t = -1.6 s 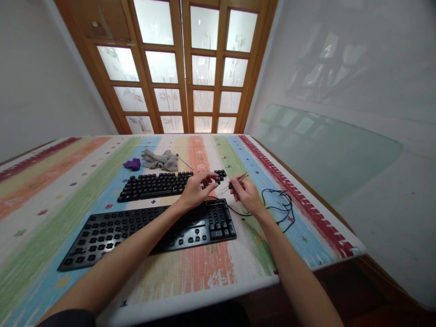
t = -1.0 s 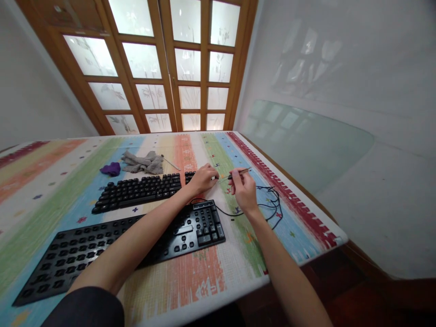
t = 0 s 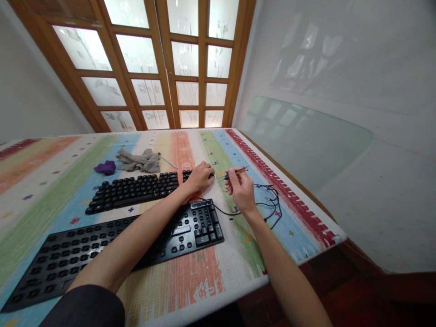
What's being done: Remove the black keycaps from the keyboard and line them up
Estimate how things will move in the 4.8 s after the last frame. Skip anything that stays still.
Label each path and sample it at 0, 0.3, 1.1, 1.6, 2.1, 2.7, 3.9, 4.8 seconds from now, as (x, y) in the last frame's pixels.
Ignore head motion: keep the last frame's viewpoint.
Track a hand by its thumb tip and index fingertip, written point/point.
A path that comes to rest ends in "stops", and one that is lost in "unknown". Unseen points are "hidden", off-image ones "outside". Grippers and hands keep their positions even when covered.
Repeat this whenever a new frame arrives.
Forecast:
wire keycap puller: (228, 176) (230, 176) (206, 208) (199, 220) (197, 208) (203, 199) (213, 186) (223, 180)
black keycap: hidden hidden hidden hidden hidden (196, 214) (198, 195) (203, 182)
left hand: (212, 177)/(213, 178) (211, 177)/(213, 176) (194, 214)/(197, 216) (195, 216)/(195, 220) (194, 217)/(195, 219) (193, 222)/(200, 205) (201, 194)/(199, 191) (206, 185)/(206, 187)
right hand: (230, 170)/(227, 174) (234, 168)/(228, 174) (201, 210)/(207, 219) (193, 231)/(194, 232) (190, 214)/(196, 220) (203, 193)/(202, 198) (214, 179)/(211, 184) (224, 172)/(221, 177)

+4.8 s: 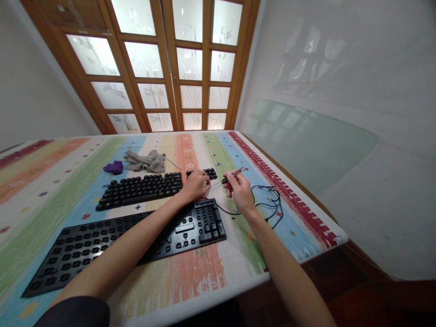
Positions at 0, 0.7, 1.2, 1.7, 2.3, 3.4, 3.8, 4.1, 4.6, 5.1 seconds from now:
wire keycap puller: (225, 180) (224, 185) (215, 206) (212, 211) (209, 208) (212, 194) (217, 187) (234, 175) stops
black keycap: hidden hidden hidden hidden (206, 228) (201, 203) (198, 191) (208, 181) (215, 182) (210, 181)
left hand: (209, 185)/(209, 187) (204, 179)/(207, 176) (201, 213)/(206, 210) (201, 212)/(204, 212) (201, 213)/(202, 214) (202, 207)/(204, 199) (199, 194)/(205, 191) (210, 184)/(214, 182) (214, 185)/(217, 185) (213, 182)/(214, 183)
right hand: (227, 172)/(224, 177) (222, 177)/(222, 183) (210, 207)/(217, 215) (205, 222)/(209, 220) (203, 216)/(207, 217) (213, 190)/(211, 192) (216, 182)/(216, 185) (237, 170)/(235, 173) stops

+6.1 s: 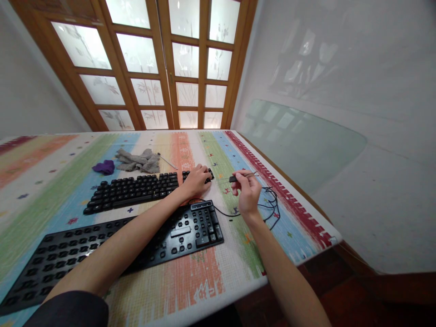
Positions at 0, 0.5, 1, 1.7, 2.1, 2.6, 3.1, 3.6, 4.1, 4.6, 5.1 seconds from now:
wire keycap puller: (234, 179) (230, 188) (218, 212) (215, 210) (213, 219) (210, 211) (212, 203) (209, 200) (228, 178) (238, 174) (238, 174)
black keycap: hidden hidden hidden hidden hidden (210, 230) (206, 217) (199, 209) (204, 184) (214, 181) (212, 180)
left hand: (209, 182)/(210, 182) (202, 190)/(202, 187) (207, 245)/(213, 218) (207, 250)/(214, 218) (207, 249)/(215, 220) (207, 250)/(216, 216) (207, 233)/(210, 210) (200, 216)/(202, 203) (205, 189)/(207, 185) (215, 185)/(218, 184) (216, 183)/(216, 181)
right hand: (238, 173)/(234, 176) (231, 180)/(228, 185) (212, 208)/(217, 216) (209, 213)/(217, 217) (207, 228)/(211, 228) (203, 217)/(208, 219) (209, 198)/(211, 203) (211, 194)/(210, 199) (231, 170)/(228, 178) (244, 166)/(239, 173) (245, 166)/(239, 172)

